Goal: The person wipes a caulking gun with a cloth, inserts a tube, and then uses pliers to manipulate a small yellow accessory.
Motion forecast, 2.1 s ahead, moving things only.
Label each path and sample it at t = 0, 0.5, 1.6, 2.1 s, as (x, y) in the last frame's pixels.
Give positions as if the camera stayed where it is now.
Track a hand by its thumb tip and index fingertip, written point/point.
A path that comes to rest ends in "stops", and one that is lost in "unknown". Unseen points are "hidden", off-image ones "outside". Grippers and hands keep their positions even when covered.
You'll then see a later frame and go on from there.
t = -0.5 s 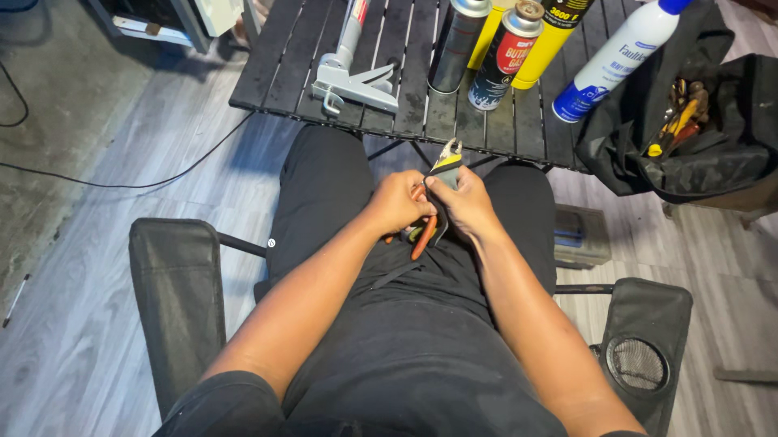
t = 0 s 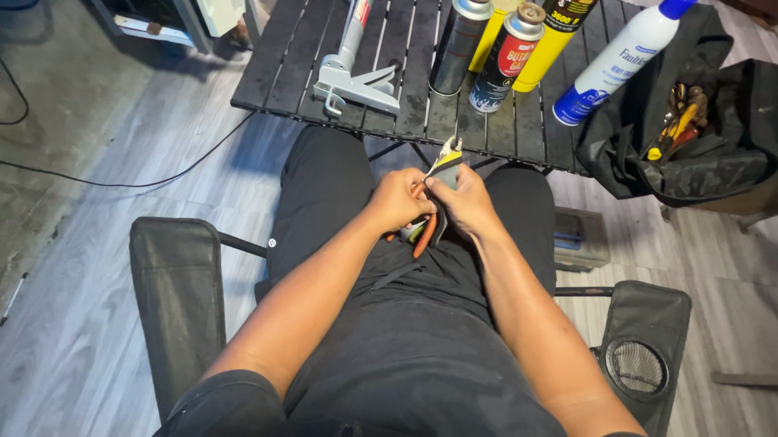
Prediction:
yellow and gray cloth: (445, 176) (442, 180) (443, 187) (439, 197)
left hand: (434, 207)/(426, 195) (433, 206)/(425, 194) (435, 201)/(432, 192) (426, 184)/(427, 172)
right hand: (427, 175)/(431, 175) (442, 160)/(441, 179) (449, 163)/(443, 181) (446, 168)/(433, 182)

